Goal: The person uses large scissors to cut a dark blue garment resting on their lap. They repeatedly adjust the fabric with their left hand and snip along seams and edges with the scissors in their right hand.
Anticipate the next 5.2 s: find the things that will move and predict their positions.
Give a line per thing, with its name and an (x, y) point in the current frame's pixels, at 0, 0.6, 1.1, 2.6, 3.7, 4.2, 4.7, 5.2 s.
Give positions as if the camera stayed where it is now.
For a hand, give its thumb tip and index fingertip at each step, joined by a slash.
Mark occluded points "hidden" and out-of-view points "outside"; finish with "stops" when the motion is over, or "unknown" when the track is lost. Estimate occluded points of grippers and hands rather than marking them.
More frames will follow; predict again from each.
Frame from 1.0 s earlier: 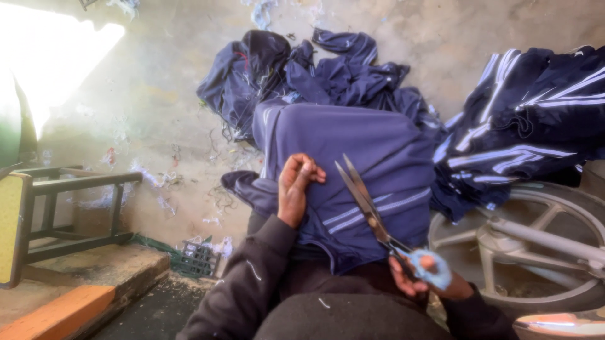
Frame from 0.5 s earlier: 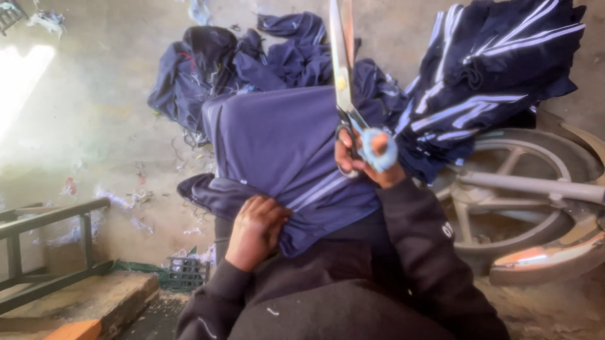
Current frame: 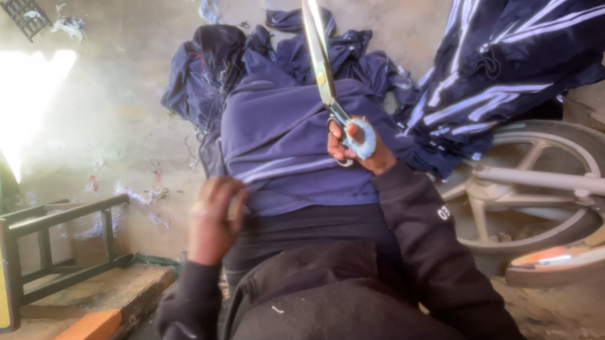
large scissors with blue-wrapped handle: (327, 93) (339, 89) (415, 119) (403, 122) (397, 111) (405, 142) (465, 144) (521, 101)
dark blue garment with white stripes: (298, 151) (298, 151) (298, 144) (276, 166) (305, 157) (304, 155) (311, 133) (308, 137)
left hand: (248, 198)/(249, 190) (293, 168)/(294, 170) (311, 202)/(319, 189) (265, 135)/(267, 139) (309, 180)/(319, 171) (353, 151)/(367, 134) (402, 123)/(399, 122) (389, 101)/(379, 121)
right hand: (348, 125)/(334, 135) (359, 121)/(341, 131) (381, 176)/(387, 162) (376, 151)/(376, 162) (368, 157)/(376, 155) (367, 191)/(376, 191) (415, 187)/(422, 186) (422, 157)/(442, 151)

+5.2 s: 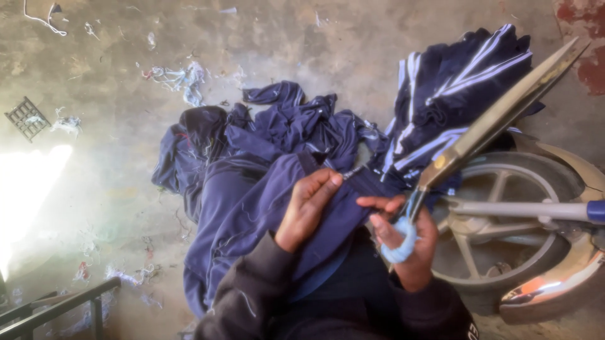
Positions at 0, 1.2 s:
large scissors with blue-wrapped handle: (440, 168) (363, 166)
dark blue garment with white stripes: (274, 217) (255, 228)
left hand: (338, 178)/(333, 194) (317, 219)/(304, 192)
right hand: (375, 221)/(390, 214) (330, 214)/(342, 204)

